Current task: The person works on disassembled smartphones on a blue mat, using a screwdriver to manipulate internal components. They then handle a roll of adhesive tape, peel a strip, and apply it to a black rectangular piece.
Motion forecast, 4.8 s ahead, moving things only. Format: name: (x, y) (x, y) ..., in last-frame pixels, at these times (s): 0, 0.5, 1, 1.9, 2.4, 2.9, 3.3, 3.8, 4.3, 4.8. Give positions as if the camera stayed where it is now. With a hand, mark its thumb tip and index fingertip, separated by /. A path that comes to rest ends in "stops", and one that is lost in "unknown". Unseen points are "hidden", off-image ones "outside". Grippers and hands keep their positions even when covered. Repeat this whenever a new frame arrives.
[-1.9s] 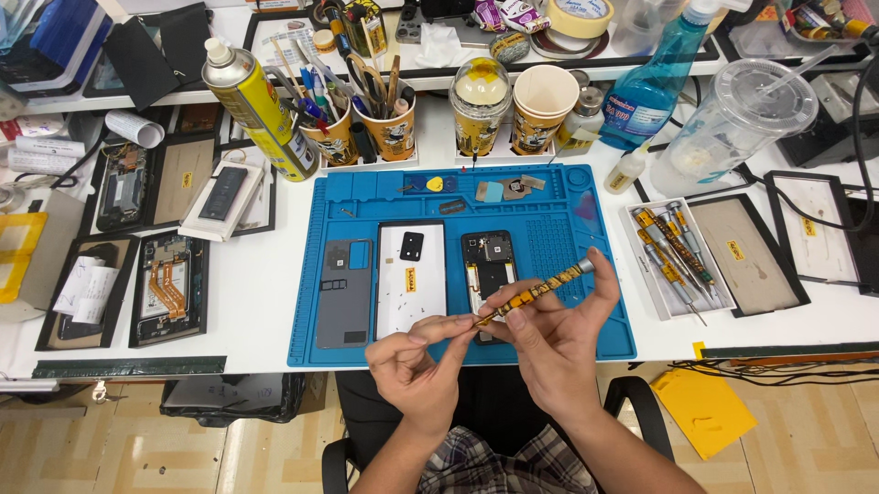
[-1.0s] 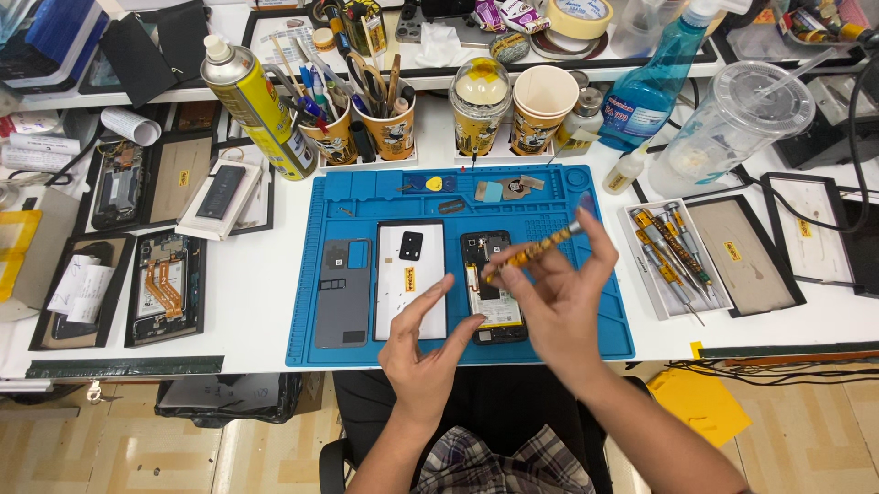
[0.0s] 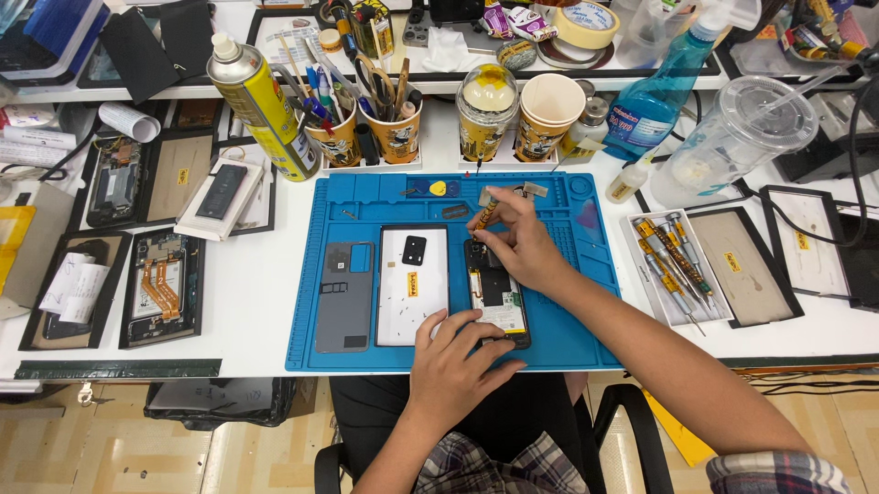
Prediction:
orange and black precision screwdriver: (485, 215) (476, 215) (478, 215) (477, 211) (580, 270) (565, 295) (568, 297) (568, 283) (531, 222) (527, 221)
left hand: (523, 363)/(507, 347) (381, 311)/(378, 306) (398, 303)/(395, 302) (436, 286)/(436, 281) (502, 330)/(469, 320) (518, 341)/(483, 322) (518, 343)/(489, 327) (517, 327)/(492, 290) (535, 357)/(522, 334) (530, 353)/(520, 336)
right hand: (479, 236)/(490, 191) (473, 226)/(468, 185) (476, 226)/(473, 192) (476, 229)/(475, 186) (567, 283)/(628, 230) (554, 311)/(606, 258) (555, 312)/(607, 262) (546, 302)/(602, 259) (525, 240)/(543, 196) (521, 241)/(534, 197)

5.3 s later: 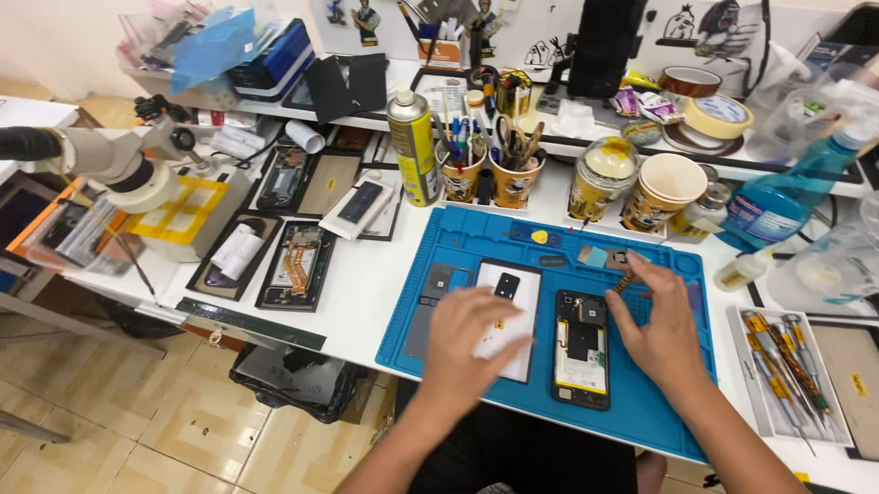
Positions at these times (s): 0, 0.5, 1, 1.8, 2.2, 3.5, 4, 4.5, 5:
orange and black precision screwdriver: (625, 281) (621, 281) (620, 279) (614, 283) (639, 290) (708, 318) stops
joined pair of black rectangular panels: (346, 86) (346, 86) (346, 78) (348, 71) (341, 71) (599, 394) (636, 402) (650, 413) (692, 415)
left hand: (533, 343)/(521, 314) (327, 97)/(294, 128) (332, 87)/(314, 101) (361, 97)/(309, 91) (341, 91)/(317, 100) (495, 390)/(445, 338) (508, 375)/(462, 345) (508, 377)/(502, 344) (518, 353)/(515, 351)
right hand: (609, 300)/(631, 263) (611, 302)/(630, 259) (606, 305)/(626, 259) (601, 302)/(615, 262) (621, 314)/(641, 253) (623, 331)/(598, 331) (648, 330)/(625, 329) (668, 340)/(642, 324) (701, 342)/(669, 333)

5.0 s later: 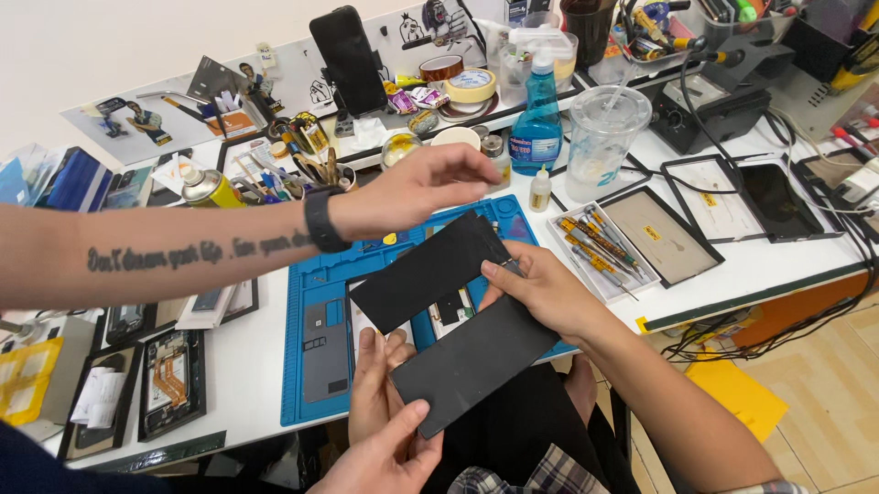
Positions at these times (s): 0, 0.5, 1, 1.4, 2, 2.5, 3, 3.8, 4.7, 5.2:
joined pair of black rectangular panels: (456, 318) (471, 264) (532, 268) (502, 252) (502, 271) stops
roll of amber tape: (441, 69) (441, 69) (441, 69) (441, 69) (417, 49) (426, 87) (421, 268) (454, 349) (453, 353) (453, 340)
left hand: (385, 345)/(383, 344) (274, 367)/(249, 380) (229, 348)/(216, 346) (270, 357)/(255, 357) (214, 379)/(243, 387) (410, 314)/(401, 301) (415, 303)/(412, 292) (454, 388)/(456, 350) (445, 394)/(449, 357) (444, 368)/(450, 344)
right hand: (480, 261)/(468, 266) (486, 211)/(487, 221) (522, 234)/(545, 242) (506, 221)/(527, 207) (407, 56)/(416, 58) (412, 83)/(429, 92) (428, 245)/(439, 268) (455, 322)/(445, 331) (452, 321)/(430, 328) (446, 334)/(444, 322)

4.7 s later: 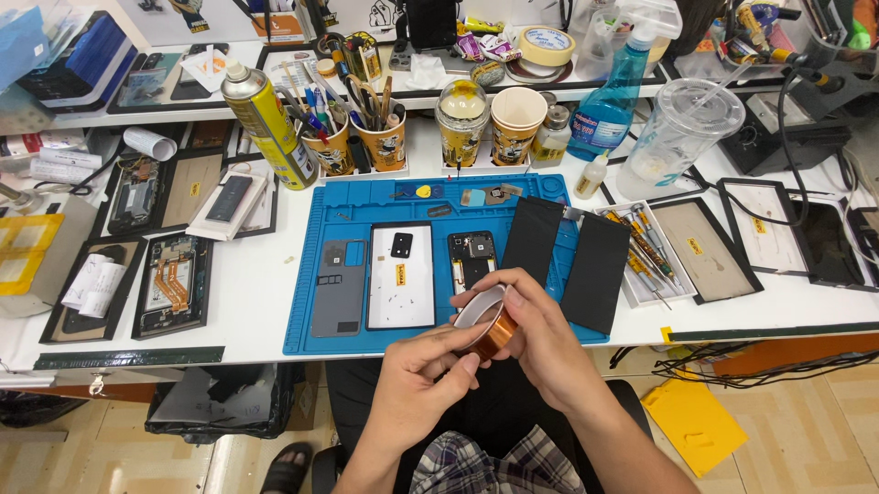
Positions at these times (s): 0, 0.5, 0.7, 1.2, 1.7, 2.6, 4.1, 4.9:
roll of amber tape: (488, 321) (492, 308) (493, 309) (497, 309) (504, 306) (511, 309) (396, 295) (353, 278)
scissors with tan handles: (371, 107) (371, 107) (371, 107) (371, 107) (371, 107) (371, 107) (371, 107) (491, 338)
left hand: (479, 360)/(489, 324) (483, 334)/(493, 311) (463, 336)/(492, 313) (485, 332)/(496, 318) (493, 334)/(500, 319) (484, 351)/(489, 332) (362, 273)/(364, 277) (325, 251)/(324, 242)
right hand: (503, 288)/(475, 290) (500, 300)/(493, 287) (500, 302)/(496, 287) (499, 310)/(501, 292) (499, 311)/(503, 292) (506, 294)/(503, 287) (405, 155)/(414, 157) (558, 330)/(537, 372)

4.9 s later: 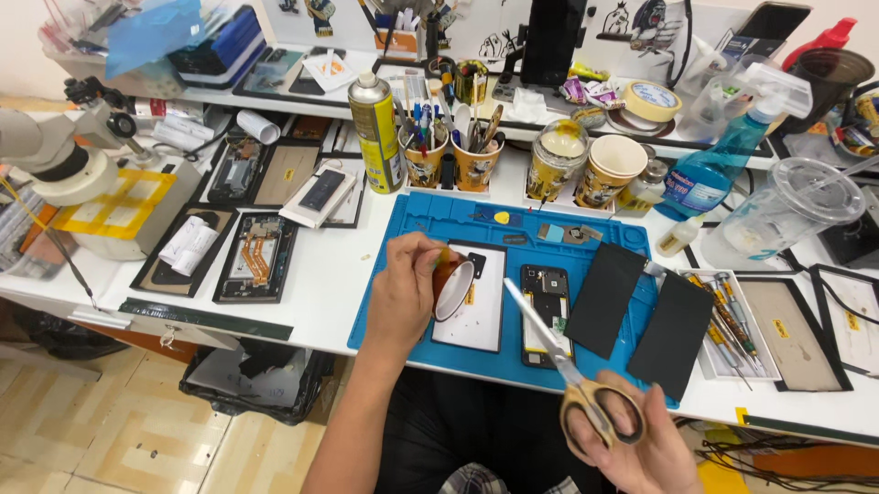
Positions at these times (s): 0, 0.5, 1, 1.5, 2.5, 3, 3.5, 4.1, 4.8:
joined pair of black rectangular panels: (639, 318) (639, 318) (639, 318) (639, 318) (639, 318) (639, 318) (645, 313) (653, 312) (672, 317)
roll of amber tape: (452, 287) (469, 300) (479, 281) (475, 271) (519, 196) (525, 202) stops
scissors with tan handles: (574, 376) (546, 342) (545, 331) (542, 321) (622, 97) (634, 114) stops
short strip of amber tape: hidden hidden hidden (494, 251) (592, 257) (637, 260) (725, 310) (733, 300) (710, 274)
left hand: (431, 255)/(430, 247) (474, 273)/(470, 265) (487, 264)/(485, 256) (487, 244)/(481, 250) (556, 199)/(563, 202) (626, 271)/(631, 249) (646, 255)/(653, 237) (678, 260)/(677, 254) (696, 264)/(698, 254)
right hand: (657, 384)/(625, 423) (563, 386)/(545, 330) (564, 355)/(537, 312) (560, 344)/(536, 315) (640, 107)/(640, 117) (635, 270)/(641, 237) (734, 305)/(736, 288) (743, 295)/(735, 293) (718, 266)/(714, 260)

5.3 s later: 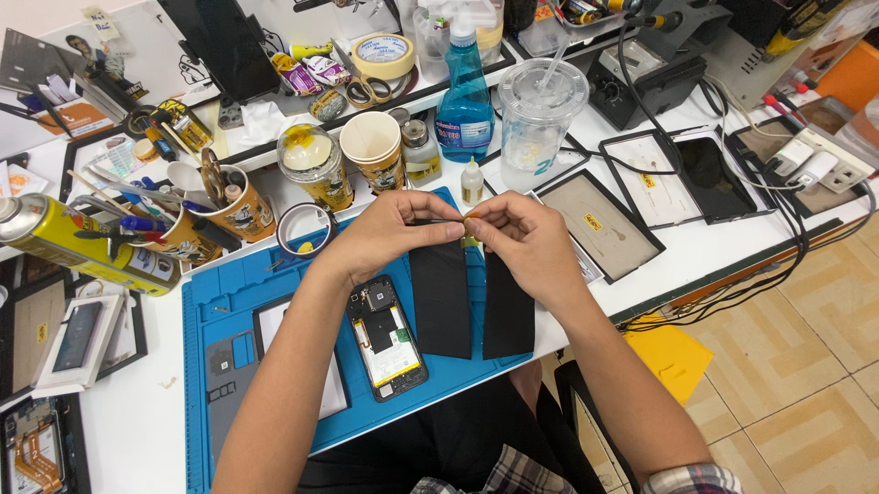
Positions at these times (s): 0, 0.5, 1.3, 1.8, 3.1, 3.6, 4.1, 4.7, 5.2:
joined pair of black rectangular panels: (474, 288) (475, 286) (471, 290) (472, 292) (477, 298) (496, 304) (528, 284) (569, 271) hidden
short strip of amber tape: (470, 235) (472, 227) (471, 231) (470, 228) (480, 233) (501, 241) hidden hidden hidden
left hand: (461, 229)/(463, 216) (465, 229)/(466, 219) (471, 237)/(472, 225) (469, 234)/(470, 223) (482, 249)/(482, 227) (487, 258)/(501, 193) (484, 273)/(503, 229) (513, 286)/(524, 217) (623, 334)/(626, 344)
right hand: (472, 223)/(470, 216) (490, 240)/(501, 233) (474, 233)/(474, 234) (471, 230)/(472, 242) (509, 250)/(503, 241) (516, 275)/(510, 239) (535, 238)/(526, 246) (621, 279)/(591, 250) (593, 298)/(582, 303)

